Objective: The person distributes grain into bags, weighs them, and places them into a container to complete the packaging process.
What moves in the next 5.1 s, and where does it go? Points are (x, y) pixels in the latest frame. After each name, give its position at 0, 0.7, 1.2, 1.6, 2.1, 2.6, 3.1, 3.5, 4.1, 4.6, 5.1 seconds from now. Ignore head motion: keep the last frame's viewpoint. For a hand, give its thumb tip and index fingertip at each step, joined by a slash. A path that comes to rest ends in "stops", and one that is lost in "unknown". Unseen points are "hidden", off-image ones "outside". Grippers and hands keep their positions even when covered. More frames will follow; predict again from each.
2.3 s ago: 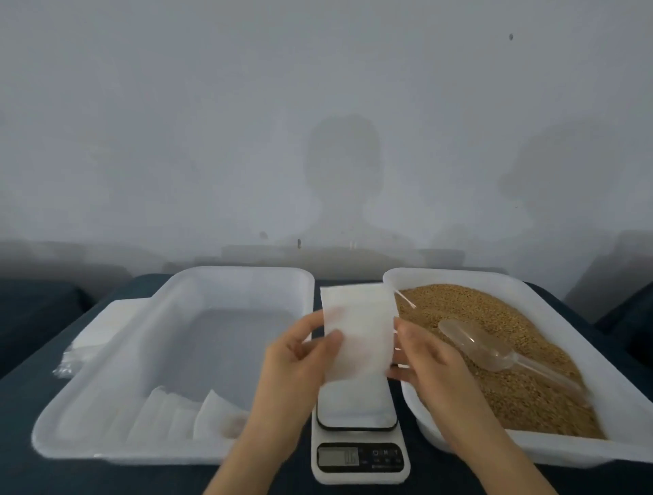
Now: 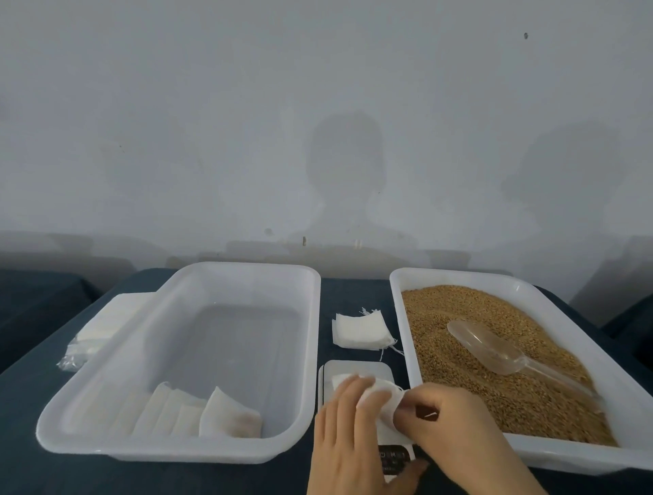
white drawstring filter bag: (384, 408) (362, 382) (364, 363) (361, 365) (365, 363) (366, 367) (370, 363) stops
clear plastic scoop: (515, 358) (517, 361) (567, 350) (525, 351) (524, 362) (522, 356) (450, 328) (435, 318) stops
left hand: (424, 480)/(391, 400) (400, 381)/(372, 361) (391, 371)/(369, 336) (385, 376)/(367, 333) (395, 365)/(370, 335) (394, 374)/(370, 339) (397, 376)/(371, 335) (395, 373)/(372, 334) (397, 369)/(374, 333) (392, 368)/(376, 336) (391, 367)/(372, 333)
right hand: (385, 412)/(384, 421) (518, 372)/(520, 356) (573, 347)/(560, 325) (529, 350)/(515, 332) (533, 368)/(523, 350) (537, 370)/(525, 347) (461, 325)/(446, 314) (438, 309)/(424, 296) (433, 300)/(423, 295) (435, 305)/(428, 303) (435, 304)/(422, 299)

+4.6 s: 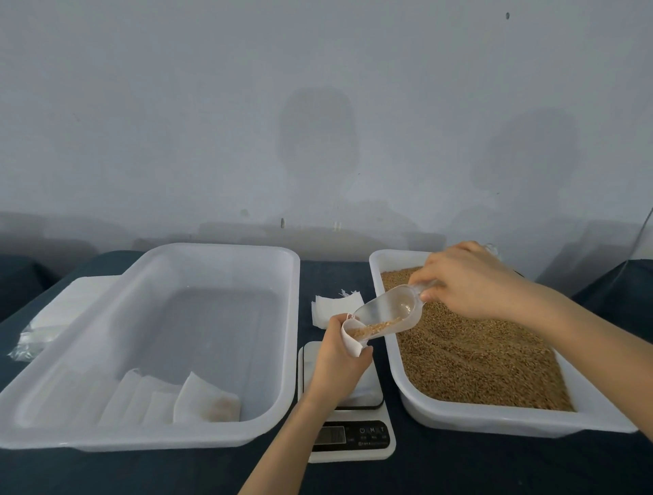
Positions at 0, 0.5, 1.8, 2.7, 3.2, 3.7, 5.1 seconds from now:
clear plastic scoop: (412, 300) (411, 299) (479, 335) (465, 343) (465, 341) (481, 336) (403, 288)
right hand: (416, 285)/(408, 284) (415, 284)/(403, 279) (485, 337)/(481, 326) (471, 339)/(461, 320) (468, 340)/(458, 320) (486, 335)/(474, 317) (431, 271)/(407, 270)

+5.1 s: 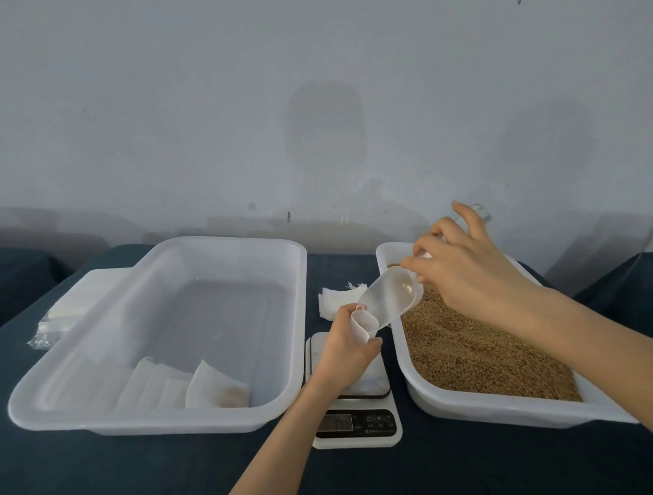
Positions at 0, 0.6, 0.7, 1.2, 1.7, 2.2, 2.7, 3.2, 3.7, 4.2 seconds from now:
white drawstring filter bag: (363, 330) (360, 333) (351, 330) (365, 348) (354, 335) (352, 337) stops
clear plastic scoop: (410, 279) (469, 320) (469, 326) (473, 329) stops
left hand: (379, 339)/(363, 305) (371, 339)/(340, 303) (361, 335)/(338, 312) (353, 344)/(358, 315) (330, 315)/(344, 308) (328, 312)/(335, 313) (327, 311)/(329, 310) stops
right hand: (438, 262)/(414, 260) (474, 324)/(468, 317) (475, 328)/(473, 325) (426, 322)/(413, 291) (361, 321)/(363, 322) (364, 320)/(361, 318) (370, 318)/(365, 314) stops

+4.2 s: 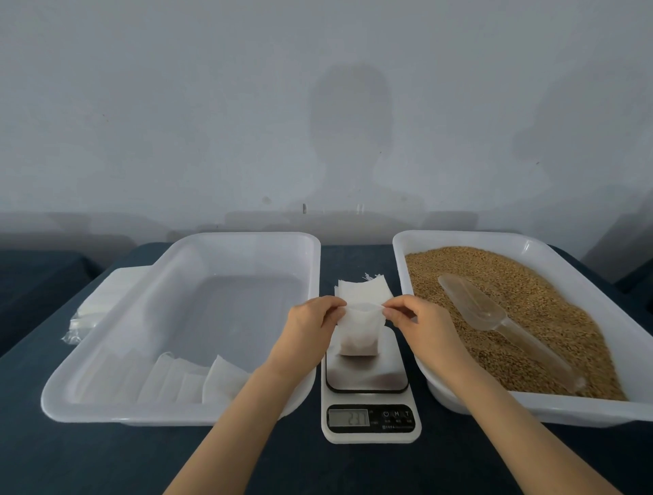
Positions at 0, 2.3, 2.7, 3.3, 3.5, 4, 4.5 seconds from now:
white drawstring filter bag: (360, 331) hidden (246, 375) stops
white drawstring filter bag: hidden hidden hidden (388, 322) (392, 350) (402, 383) (363, 346)

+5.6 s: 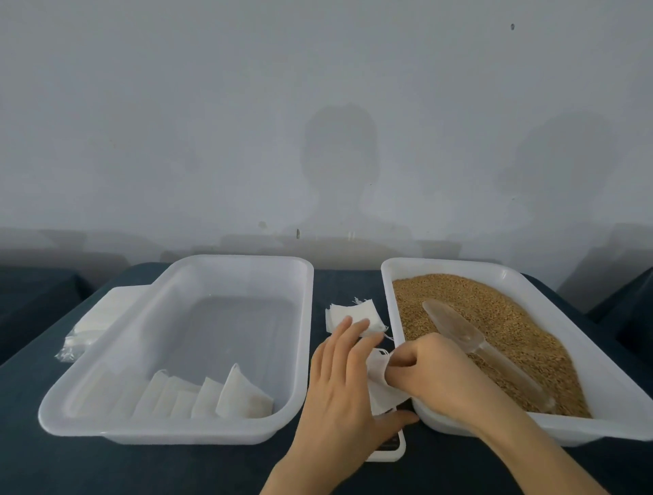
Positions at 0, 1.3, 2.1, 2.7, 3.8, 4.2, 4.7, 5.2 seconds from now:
clear plastic scoop: (476, 343) (477, 344) (466, 344) (496, 343) (429, 313) (424, 309) (379, 283) (446, 289)
white drawstring filter bag: (382, 382) (358, 357) (352, 349) (363, 350) (367, 344) stops
left hand: (417, 406)/(385, 336) (386, 357)/(362, 332) (376, 353)/(356, 323) (386, 352)/(364, 320) (388, 352)/(372, 325) (387, 355)/(375, 328) (384, 345)/(366, 320) (380, 348)/(362, 319)
right hand: (385, 366)/(382, 387) (487, 366)/(499, 367) (479, 350)/(467, 338) (522, 370)/(513, 353) (456, 309)/(436, 307) (447, 299)/(432, 305) (392, 247)/(392, 261) (499, 288)/(474, 273)

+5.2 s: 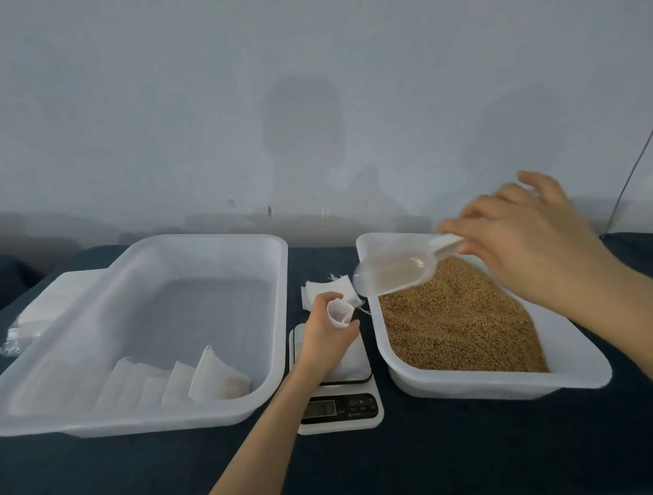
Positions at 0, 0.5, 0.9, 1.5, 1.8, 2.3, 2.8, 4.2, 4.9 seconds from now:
clear plastic scoop: (423, 258) (465, 323) (470, 325) (441, 292) (412, 284) (401, 276) (401, 278) (454, 310) (453, 312)
white drawstring filter bag: (341, 317) (338, 318) (341, 319) (344, 319) (342, 319) (342, 318) (343, 319) (338, 326) (331, 332)
left hand: (357, 321)/(339, 293) (357, 321)/(337, 293) (358, 323)/(340, 294) (361, 323)/(342, 294) (362, 321)/(344, 293) (365, 323)/(344, 293) (362, 324)/(343, 295) (331, 323)/(335, 299) (320, 313)/(322, 313)
right hand: (474, 255)/(450, 241) (491, 323)/(472, 305) (499, 329)/(483, 314) (467, 293)/(449, 274) (433, 268)/(416, 261) (414, 254)/(398, 247) (417, 256)/(400, 249) (466, 318)/(466, 298) (348, 308)/(343, 307)

